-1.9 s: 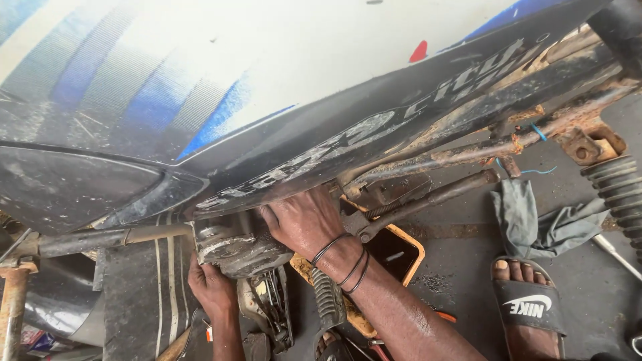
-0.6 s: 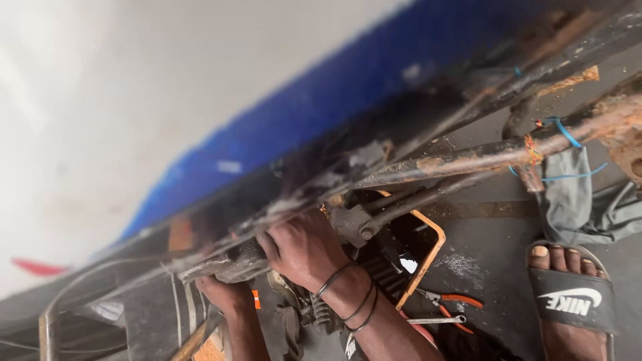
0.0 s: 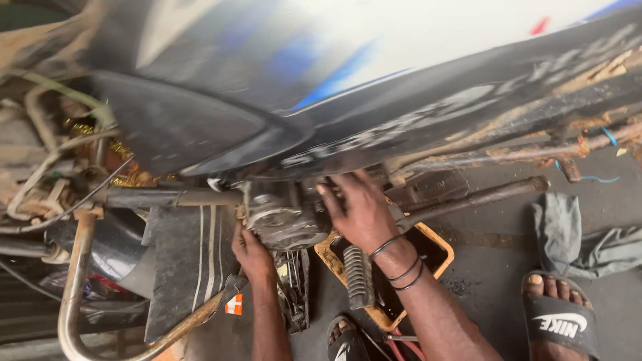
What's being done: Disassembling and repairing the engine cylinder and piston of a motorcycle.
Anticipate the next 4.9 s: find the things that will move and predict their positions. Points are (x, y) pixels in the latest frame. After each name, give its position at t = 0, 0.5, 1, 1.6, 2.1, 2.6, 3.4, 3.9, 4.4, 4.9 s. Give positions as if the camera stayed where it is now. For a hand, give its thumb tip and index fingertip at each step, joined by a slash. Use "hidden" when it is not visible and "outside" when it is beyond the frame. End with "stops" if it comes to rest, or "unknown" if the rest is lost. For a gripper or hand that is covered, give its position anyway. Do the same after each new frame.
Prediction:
steel T-handle socket wrench: hidden hidden hidden (213, 149) (213, 149) (213, 149) (213, 149) (213, 149) (195, 135) (282, 178)
left hand: (246, 228)/(251, 219) (261, 218)/(269, 214) (256, 224)/(265, 226) (256, 219)/(266, 217) (254, 225)/(262, 228) (255, 227)/(261, 219) (250, 230)/(248, 232) (241, 241)/(232, 233) (255, 238)/(246, 230) (251, 240)/(245, 231)
right hand: (321, 190)/(325, 177) (350, 213)/(353, 192) (357, 233)/(360, 198) (359, 226)/(362, 199) (363, 229)/(365, 201) (364, 228)/(368, 200) (327, 234)/(332, 213) (239, 258)/(223, 234) (199, 205)/(179, 152) (288, 288)/(307, 238)

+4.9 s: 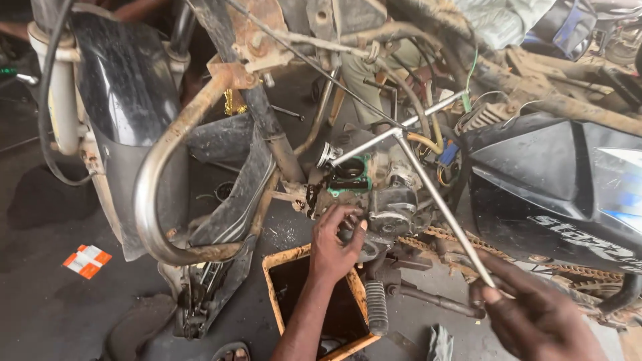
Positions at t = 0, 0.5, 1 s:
steel T-handle socket wrench: (441, 206) (388, 237) (415, 285)
right hand: (481, 285)/(475, 259) (448, 305)/(439, 285) (499, 334)/(488, 309)

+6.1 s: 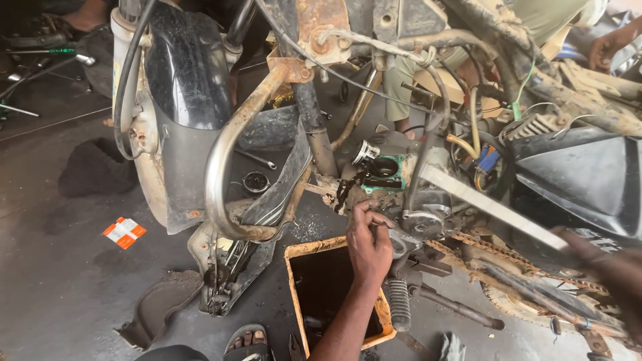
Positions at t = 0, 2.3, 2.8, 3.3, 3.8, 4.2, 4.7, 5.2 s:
steel T-handle socket wrench: (492, 206) hidden (509, 195) (473, 224) (473, 230) (491, 205) (462, 224) outside
left hand: (378, 226)/(377, 206) (378, 223)/(377, 203) (377, 224)/(376, 203) (377, 221)/(376, 201) (375, 222)/(375, 201) (377, 222)/(376, 201) (375, 222)/(375, 204) (395, 214)/(392, 201)

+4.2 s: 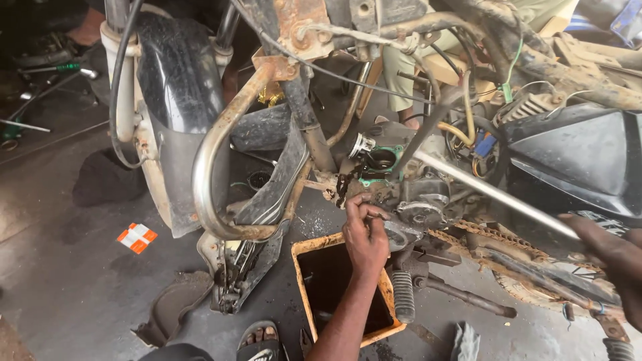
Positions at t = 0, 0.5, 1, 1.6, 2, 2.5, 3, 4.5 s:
steel T-handle socket wrench: (497, 196) (467, 217) outside (428, 327) (436, 319) stops
left hand: (372, 219)/(370, 198) (371, 219)/(370, 201) (390, 210)/(386, 198) (385, 210)/(376, 196) (388, 207)/(378, 195) (389, 207)/(383, 197) (391, 204)/(392, 194) (399, 210)/(398, 194)
right hand: (562, 238)/(555, 251) (578, 279)/(550, 244) outside (420, 326)/(420, 326) outside outside (338, 347)/(332, 326) (350, 275)/(350, 280)

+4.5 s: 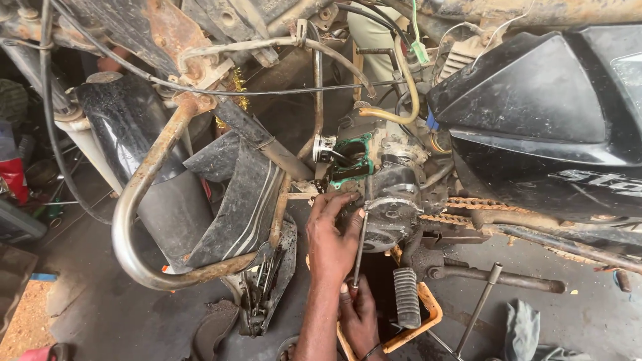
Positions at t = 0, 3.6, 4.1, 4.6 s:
long red-handled screwdriver: (357, 269) hidden hidden (355, 282)

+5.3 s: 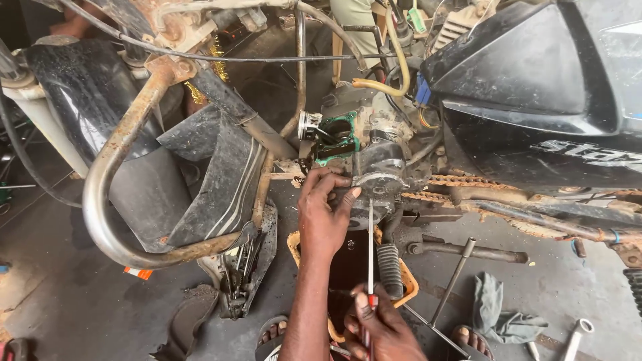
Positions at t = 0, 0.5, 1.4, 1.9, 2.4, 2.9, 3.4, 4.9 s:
right hand: (362, 296)/(353, 293) (349, 292)/(346, 293) (374, 298)/(383, 288) (372, 296)/(389, 282) (372, 304)/(361, 289) (369, 304)/(366, 276) (379, 298)/(357, 274) (347, 294)/(350, 289)

